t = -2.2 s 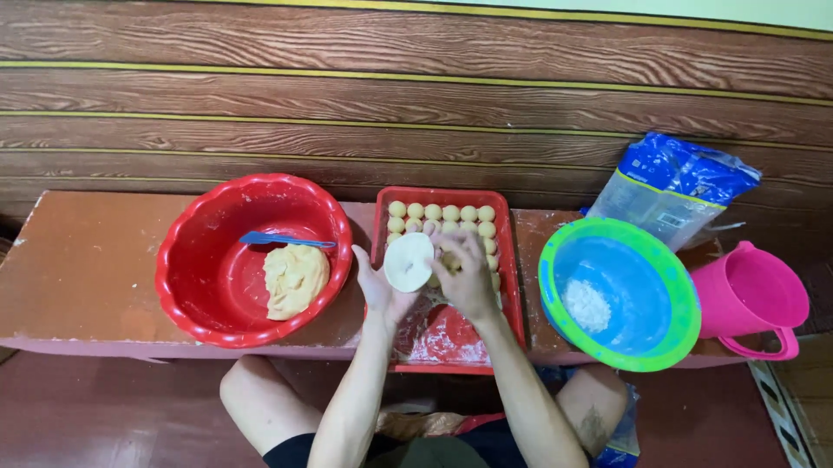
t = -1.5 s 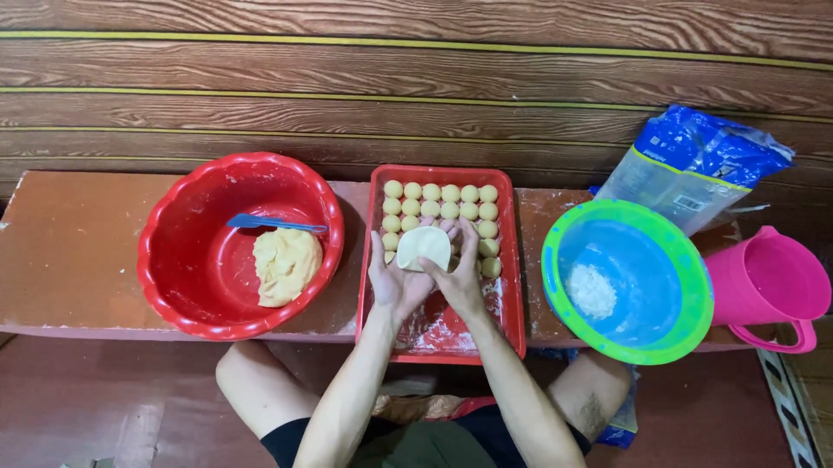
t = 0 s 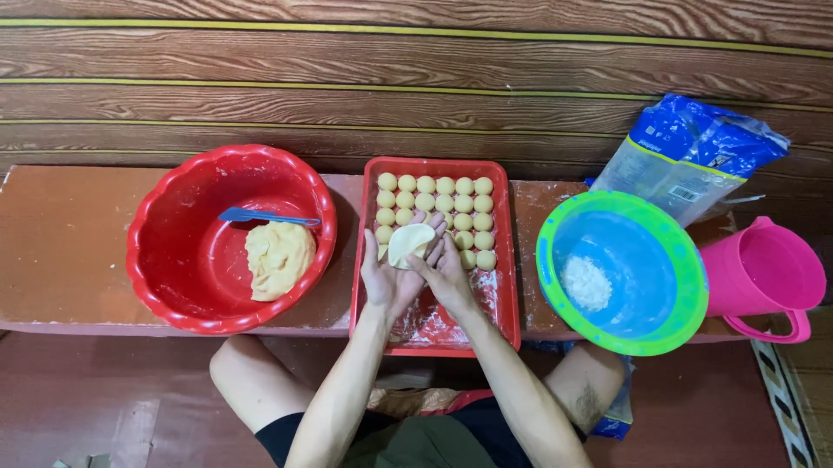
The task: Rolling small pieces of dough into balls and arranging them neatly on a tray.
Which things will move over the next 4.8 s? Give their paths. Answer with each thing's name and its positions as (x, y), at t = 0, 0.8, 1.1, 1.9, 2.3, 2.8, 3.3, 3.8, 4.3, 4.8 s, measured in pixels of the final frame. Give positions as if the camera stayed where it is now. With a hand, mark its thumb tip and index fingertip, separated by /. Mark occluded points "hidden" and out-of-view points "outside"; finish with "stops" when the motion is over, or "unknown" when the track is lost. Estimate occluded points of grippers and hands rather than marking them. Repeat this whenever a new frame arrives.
small piece of pale dough: (410, 244) (417, 253) (411, 253) (423, 263) (417, 263) (414, 256) (421, 258) (429, 262) (423, 265) (423, 256)
left hand: (362, 216)/(417, 211) (364, 220)/(422, 221) (367, 224)/(428, 220) (390, 227)/(445, 230) (375, 228)/(438, 227) (363, 234)/(417, 216) (367, 233)/(434, 223) (381, 235)/(439, 227) (378, 230)/(439, 228) (381, 232)/(432, 225)
right hand: (406, 260)/(428, 225) (459, 233)/(438, 232) (426, 248)/(426, 255) (430, 241)/(430, 249) (423, 257)/(431, 251) (397, 266)/(437, 220) (420, 255)/(441, 220) (420, 256)/(441, 226) (421, 257)/(430, 255) (413, 257)/(425, 245)

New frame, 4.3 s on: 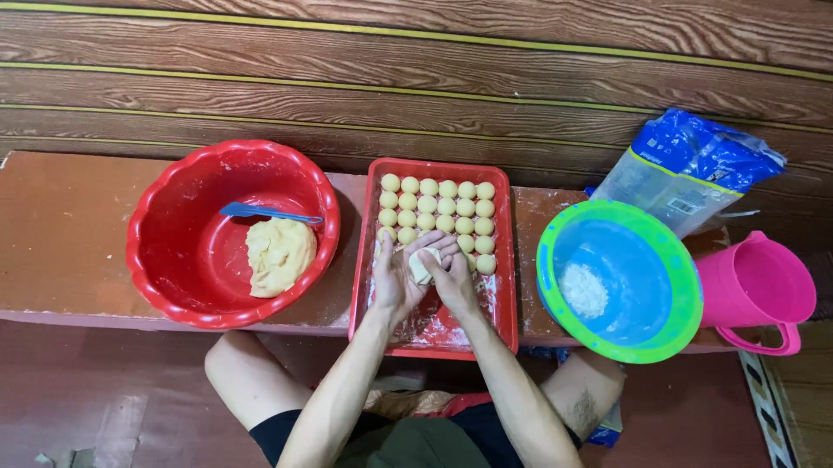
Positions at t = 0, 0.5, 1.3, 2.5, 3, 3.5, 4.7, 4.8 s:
right hand: (422, 257)/(430, 255) (414, 257)/(426, 244) (415, 267)/(431, 236) (418, 266)/(423, 258) (420, 259)/(424, 255) (415, 267)/(426, 259) (428, 248)/(420, 244) (419, 257)/(420, 250)

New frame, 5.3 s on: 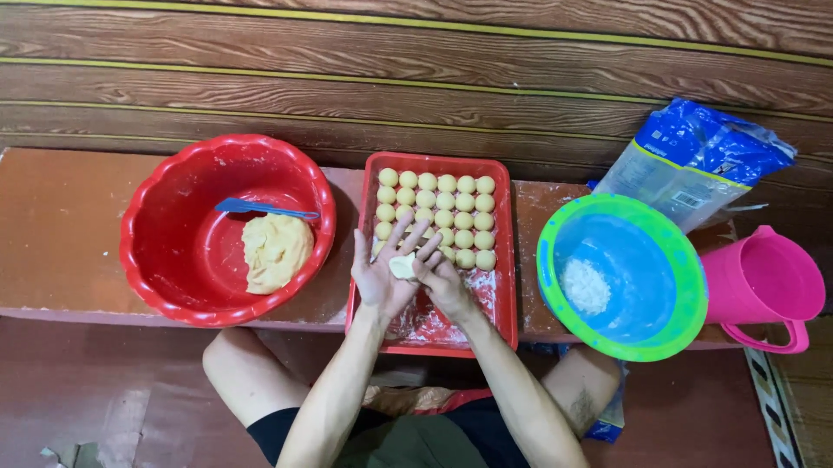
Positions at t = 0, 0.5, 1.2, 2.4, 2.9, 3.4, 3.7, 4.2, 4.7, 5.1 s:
small piece of pale dough: (404, 266) (421, 269) (440, 314) hidden hidden hidden hidden (426, 352) stops
left hand: (349, 231)/(409, 214) (421, 242)/(414, 204) (442, 285)/(451, 239) (424, 314)/(429, 237) (415, 309)/(417, 253) (405, 300)/(421, 245) (402, 300)/(422, 245) (397, 290)/(429, 249) (383, 289)/(416, 249) (389, 308)/(429, 265)
right hand: (412, 255)/(408, 258) (445, 248)/(460, 213) (426, 289)/(458, 229) (452, 286)/(455, 221) (459, 341)/(459, 261) (441, 343)/(448, 267) (441, 337)/(445, 266) (437, 377)/(436, 294) (428, 364)/(430, 289) (425, 380)/(429, 306)

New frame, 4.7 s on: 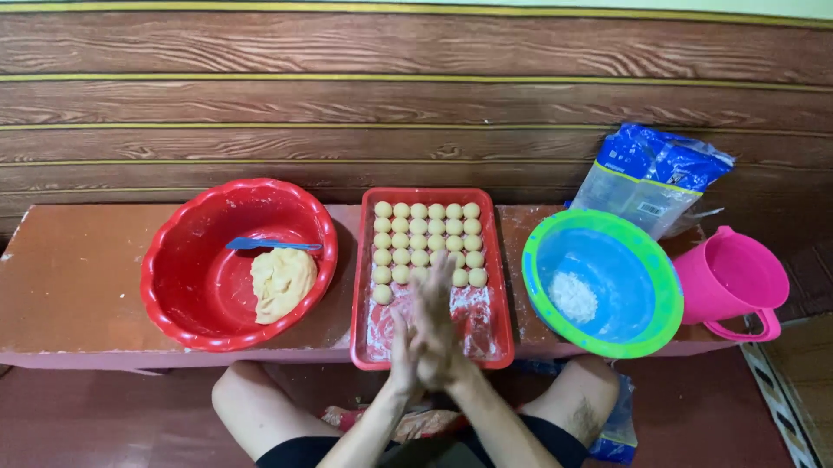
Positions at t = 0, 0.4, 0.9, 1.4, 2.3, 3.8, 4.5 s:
left hand: (378, 295)/(407, 262) (383, 309)/(418, 274) (368, 309)/(415, 268) (355, 302)/(396, 254) (380, 310)/(424, 279) (360, 314)/(416, 297) (345, 305)/(400, 271)
right hand: (415, 344)/(414, 280) (413, 356)/(412, 289) (423, 330)/(429, 264) (394, 399)/(384, 322) (399, 329)/(401, 274) (398, 350)/(404, 275) (378, 343)/(382, 273)

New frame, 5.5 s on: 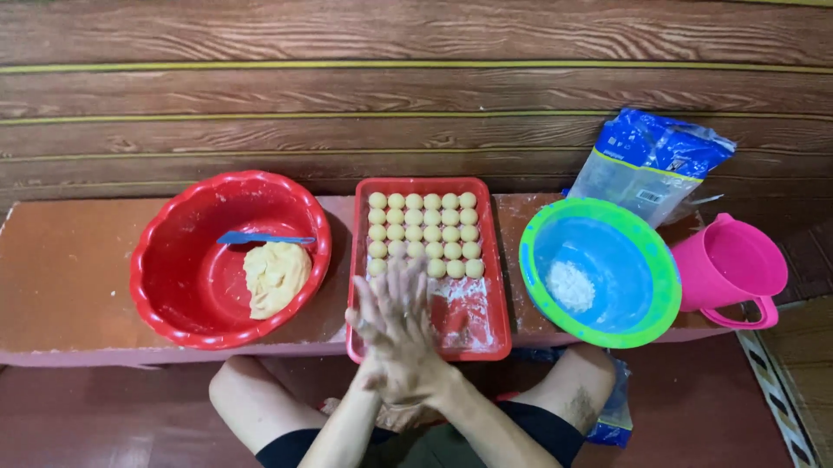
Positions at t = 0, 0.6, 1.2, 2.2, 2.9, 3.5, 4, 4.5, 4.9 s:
small piece of pale dough: hidden hidden hidden (399, 335) hidden hidden (420, 332) (402, 308) (390, 293)
left hand: (344, 291)/(390, 252) (351, 292)/(410, 257) (364, 290)/(415, 264) (344, 287)/(396, 250) (361, 301)/(411, 268) (370, 308)/(412, 270) (374, 303)/(427, 279) (414, 292)/(417, 274) (351, 273)/(387, 257)
right hand: (370, 377)/(363, 305) (403, 318)/(408, 254) (380, 355)/(374, 281) (391, 351)/(390, 283) (406, 332)/(412, 262) (380, 362)/(375, 293) (405, 309)/(410, 248) (420, 269)/(418, 253) (385, 306)/(386, 284)

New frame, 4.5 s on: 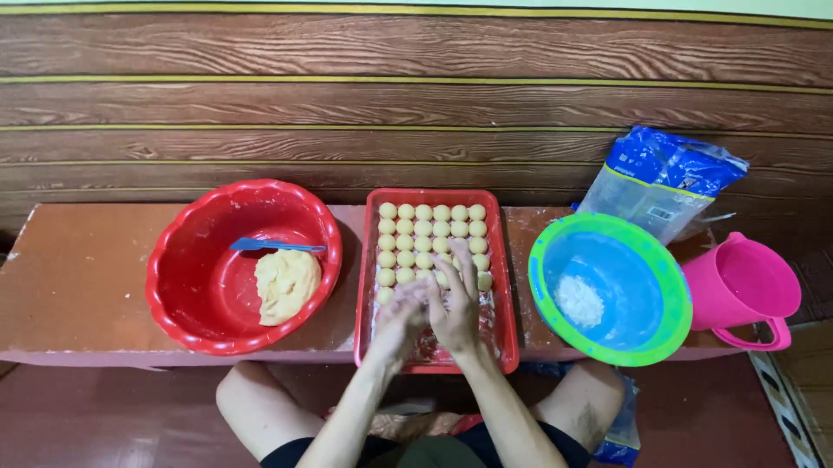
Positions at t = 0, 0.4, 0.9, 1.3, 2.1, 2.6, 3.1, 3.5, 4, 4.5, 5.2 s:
small piece of pale dough: (406, 316) (394, 301) (412, 288) (391, 306) hidden hidden (413, 346) (409, 352) hidden hidden hidden
left hand: (418, 300)/(420, 282) (357, 280)/(391, 265) (405, 288)/(409, 278) (379, 278)/(398, 289) (361, 305)/(402, 263) (365, 300)/(418, 273) (355, 305)/(409, 276) (348, 304)/(402, 271) (360, 302)/(404, 271) (381, 315)/(425, 287) (378, 353)/(404, 299)
right hand: (425, 278)/(423, 262) (388, 314)/(390, 292) (407, 299)/(414, 278) (411, 301)/(411, 279) (400, 367)/(393, 301) (397, 354)/(399, 284) (393, 356)/(405, 280) (397, 366)/(400, 290) (386, 382)/(376, 311) (395, 330)/(405, 279) (398, 355)/(392, 284)

